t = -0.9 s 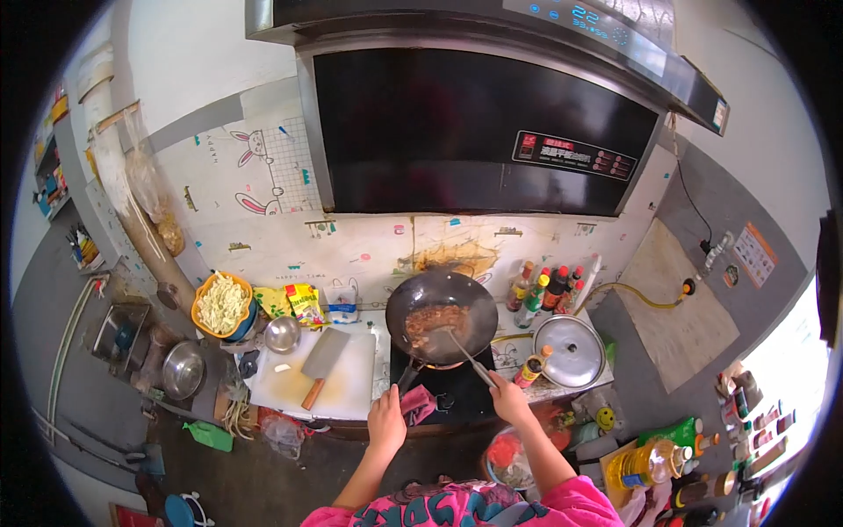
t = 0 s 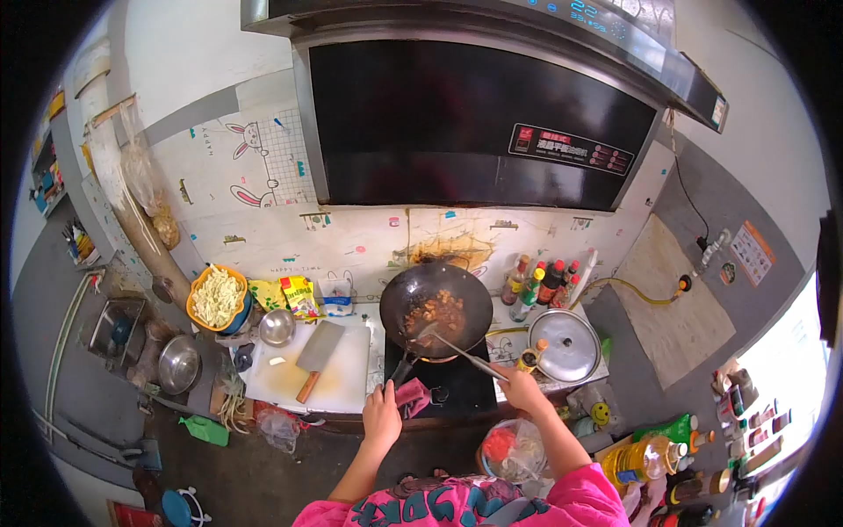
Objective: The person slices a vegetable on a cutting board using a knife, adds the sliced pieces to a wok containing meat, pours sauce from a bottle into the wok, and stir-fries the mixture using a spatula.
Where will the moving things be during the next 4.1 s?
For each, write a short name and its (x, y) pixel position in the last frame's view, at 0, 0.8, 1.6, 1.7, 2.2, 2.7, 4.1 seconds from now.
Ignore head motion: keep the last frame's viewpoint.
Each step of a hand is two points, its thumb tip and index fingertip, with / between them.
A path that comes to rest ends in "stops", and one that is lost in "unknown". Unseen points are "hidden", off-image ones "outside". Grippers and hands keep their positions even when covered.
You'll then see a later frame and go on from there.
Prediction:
black wok with long handle: (436, 310) (435, 311) (435, 310) (435, 310) (440, 309) (440, 307) (421, 301)
metal spatula: (462, 353) (469, 336) (470, 346) (470, 347) (462, 322) (460, 341) (443, 340)
right hand: (500, 382)/(493, 364) (490, 366)/(492, 351) (505, 382)/(502, 363) (506, 383)/(503, 364) (479, 354)/(481, 339) (488, 372)/(485, 353) (465, 385)/(468, 366)

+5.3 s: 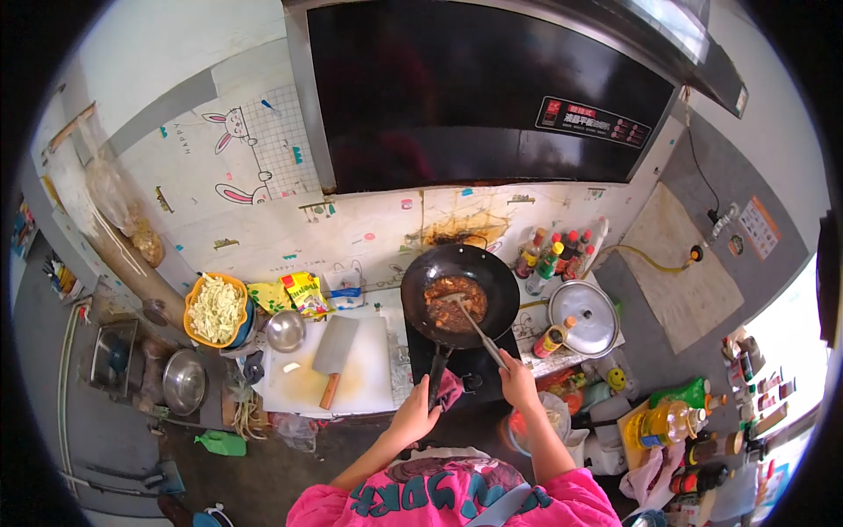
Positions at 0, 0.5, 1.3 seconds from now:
metal spatula: (477, 328) (494, 337) (470, 338)
right hand: (502, 369)/(501, 349) (525, 383)/(524, 363) (475, 393)/(488, 362)

